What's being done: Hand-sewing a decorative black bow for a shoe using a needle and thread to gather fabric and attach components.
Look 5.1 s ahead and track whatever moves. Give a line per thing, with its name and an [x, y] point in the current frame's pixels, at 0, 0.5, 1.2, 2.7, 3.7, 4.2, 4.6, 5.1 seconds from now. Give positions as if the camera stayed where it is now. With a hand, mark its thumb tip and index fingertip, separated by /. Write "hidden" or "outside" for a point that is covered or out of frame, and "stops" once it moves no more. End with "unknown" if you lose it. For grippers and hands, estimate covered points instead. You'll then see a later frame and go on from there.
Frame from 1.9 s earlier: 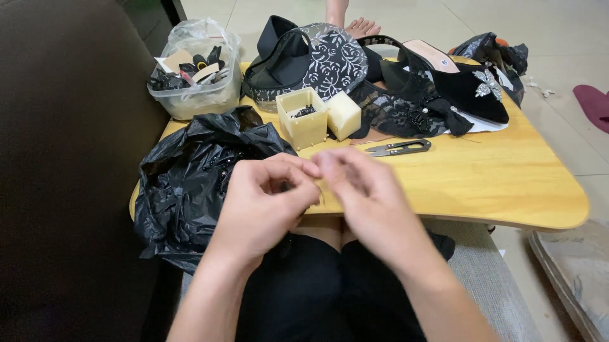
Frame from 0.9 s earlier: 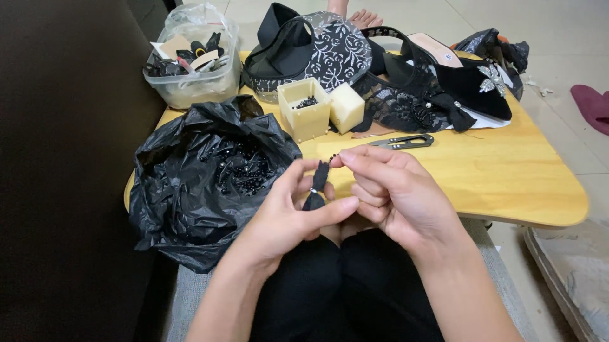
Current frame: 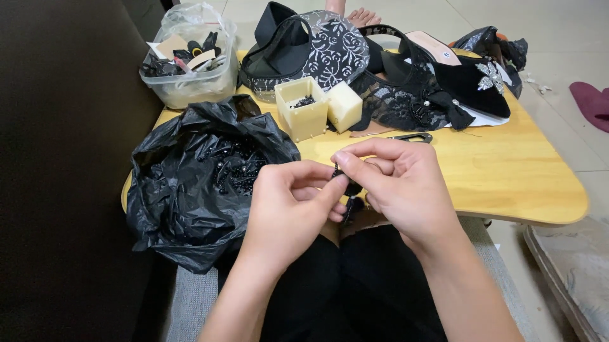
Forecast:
black beaded fabric bow: [350, 193] [354, 175] [353, 171] [356, 180] [298, 172] [279, 160] [309, 154] [315, 153]
sewing needle with black thread: [336, 165] hidden hidden [370, 212] [403, 152] [357, 147] [305, 140] [308, 145]
left hand: [349, 178]/[347, 182] [343, 165]/[340, 164] [343, 159]/[342, 159] [338, 157]/[344, 166] [279, 146]/[286, 149] [255, 139]/[261, 141] [294, 146]/[297, 145] [302, 149]/[305, 145]
right hand: [339, 157]/[334, 159] [345, 152]/[353, 139] [350, 151]/[357, 138] [352, 158]/[364, 135] [405, 149]/[408, 168] [450, 112]/[435, 129] [308, 150]/[305, 168] [314, 154]/[316, 176]

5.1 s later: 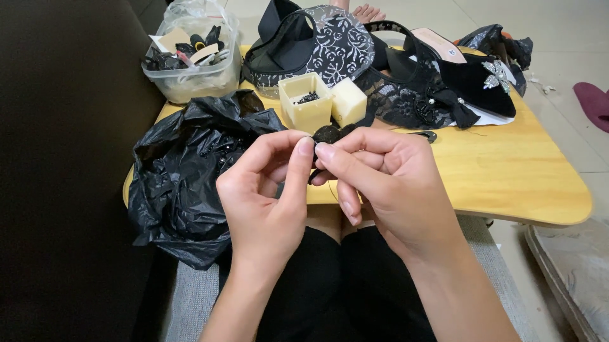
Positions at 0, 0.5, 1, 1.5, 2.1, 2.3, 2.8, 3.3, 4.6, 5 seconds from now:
black beaded fabric bow: [322, 150] [322, 151] [324, 152] [326, 150] [334, 156] [322, 160] [346, 193] [322, 190] [320, 184] [320, 185]
sewing needle with black thread: [315, 143] [316, 143] [318, 145] [321, 141] [330, 135] [316, 150] [388, 131] [447, 116] [346, 152] [344, 153]
left hand: [309, 146]/[311, 142] [309, 147]/[312, 144] [312, 147]/[314, 144] [315, 146]/[317, 141] [328, 153]/[333, 155] [303, 141]/[310, 148] [336, 161]/[342, 171] [322, 157]/[333, 168] [330, 159]/[336, 156] [331, 160]/[338, 157]
right hand: [321, 151]/[322, 173] [322, 149]/[323, 171] [325, 152]/[325, 173] [326, 146]/[325, 166] [336, 138]/[350, 145] [378, 114]/[366, 129] [372, 131]/[364, 133] [455, 107]/[440, 127] [355, 147]/[350, 149] [353, 149]/[349, 153]

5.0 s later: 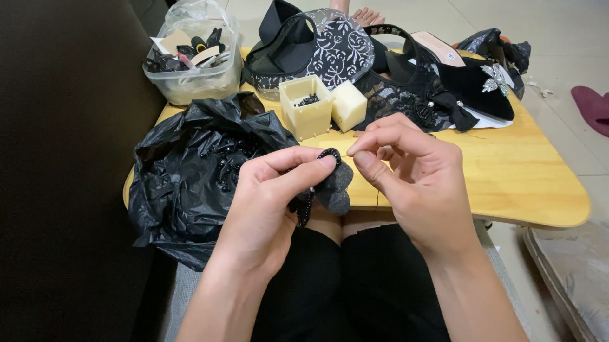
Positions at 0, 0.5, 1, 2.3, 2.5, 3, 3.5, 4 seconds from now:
black beaded fabric bow: [322, 188] [322, 190] [323, 191] [329, 208] [330, 211] [331, 209] [330, 191] [305, 175]
sewing needle with black thread: [346, 156] [346, 157] [347, 159] [356, 177] [359, 181] [357, 180] [340, 153] [387, 152]
left hand: [333, 163]/[339, 160] [334, 164]/[337, 163] [335, 168]/[340, 164] [350, 184]/[351, 205] [354, 187]/[357, 206] [351, 186]/[356, 202] [334, 166]/[337, 167] [298, 148]/[297, 145]
right hand: [355, 152]/[351, 156] [357, 154]/[353, 154] [354, 157]/[351, 157] [357, 168]/[359, 173] [357, 171]/[359, 176] [359, 173]/[358, 178] [357, 161]/[345, 143] [403, 147]/[394, 140]

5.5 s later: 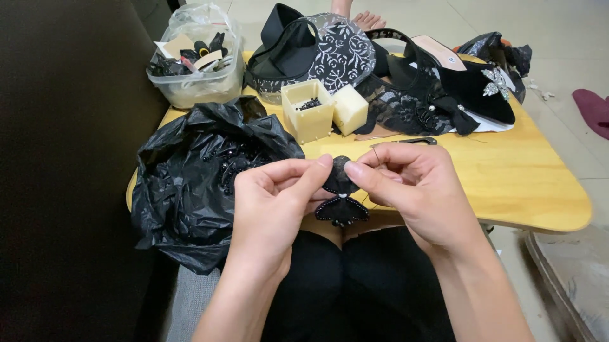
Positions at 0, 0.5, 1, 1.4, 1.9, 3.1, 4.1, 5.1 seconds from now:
black beaded fabric bow: [342, 195] [300, 185] [305, 194] [308, 185] [339, 239] hidden [352, 189] [399, 145]
sewing needle with black thread: [373, 151] [401, 140] [404, 134] [409, 131] [422, 109] hidden [437, 110] [439, 109]
left hand: [329, 159]/[332, 170] [286, 151]/[296, 159] [291, 161]/[312, 171] [286, 146]/[302, 158] [333, 122]/[337, 125] [406, 169]/[402, 160] [363, 147]/[387, 138] [401, 173]/[398, 136]
right hand: [348, 169]/[350, 181] [408, 133]/[393, 155] [411, 132]/[394, 140] [412, 130]/[391, 136] [420, 107]/[401, 115] [378, 140]/[368, 142] [439, 116]/[424, 121] [442, 116]/[425, 117]

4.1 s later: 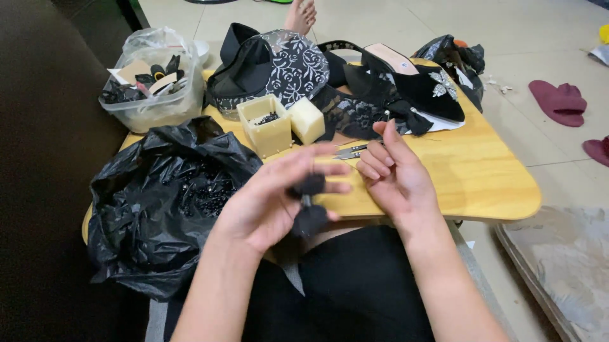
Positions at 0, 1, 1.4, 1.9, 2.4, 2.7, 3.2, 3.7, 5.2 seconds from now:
black beaded fabric bow: [307, 202] [358, 154] [353, 153] [356, 151] [325, 162] [326, 172] [349, 178] [307, 159] [305, 172]
sewing needle with black thread: [388, 117] [389, 117] [390, 121] [388, 119] [391, 130] [397, 129] [441, 123] [447, 124] [426, 135]
left hand: [309, 162]/[336, 150] [363, 180]/[357, 144] [355, 169]/[345, 141] [353, 152]/[351, 144] [322, 130]/[325, 127] [319, 130]/[333, 141] [349, 190]/[345, 169] [299, 165]/[302, 158] [289, 159]/[299, 158]
right hand: [390, 123]/[378, 128] [393, 122]/[377, 125] [392, 125]/[376, 128] [392, 126]/[375, 129] [398, 124]/[381, 127] [406, 123]/[391, 124] [445, 123]/[437, 123] [449, 125]/[440, 124] [441, 125]/[425, 123]

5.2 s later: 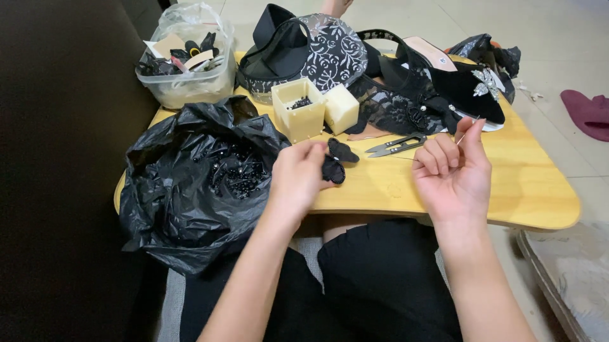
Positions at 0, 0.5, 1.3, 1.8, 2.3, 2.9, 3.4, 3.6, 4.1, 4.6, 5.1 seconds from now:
sewing needle with black thread: [467, 132] [364, 141] [269, 163] [267, 165] [268, 165] [270, 159] [264, 163] [263, 160] [259, 166] stops
left hand: [321, 145]/[328, 146] [215, 147]/[231, 141] [216, 198]/[215, 198] [216, 194]/[208, 192] [209, 192]/[209, 192] [253, 159]/[251, 148] [256, 160]/[256, 148] [256, 159]/[257, 149] [251, 156]/[253, 145] [251, 157]/[253, 145] [255, 162]/[254, 145]
right hand: [485, 122]/[468, 119] [381, 135]/[365, 130] [272, 163]/[267, 156] [270, 166]/[266, 156] [270, 168]/[265, 158] [267, 167]/[262, 148] [265, 171]/[259, 153] [266, 172]/[260, 154] [263, 176]/[259, 159] stops

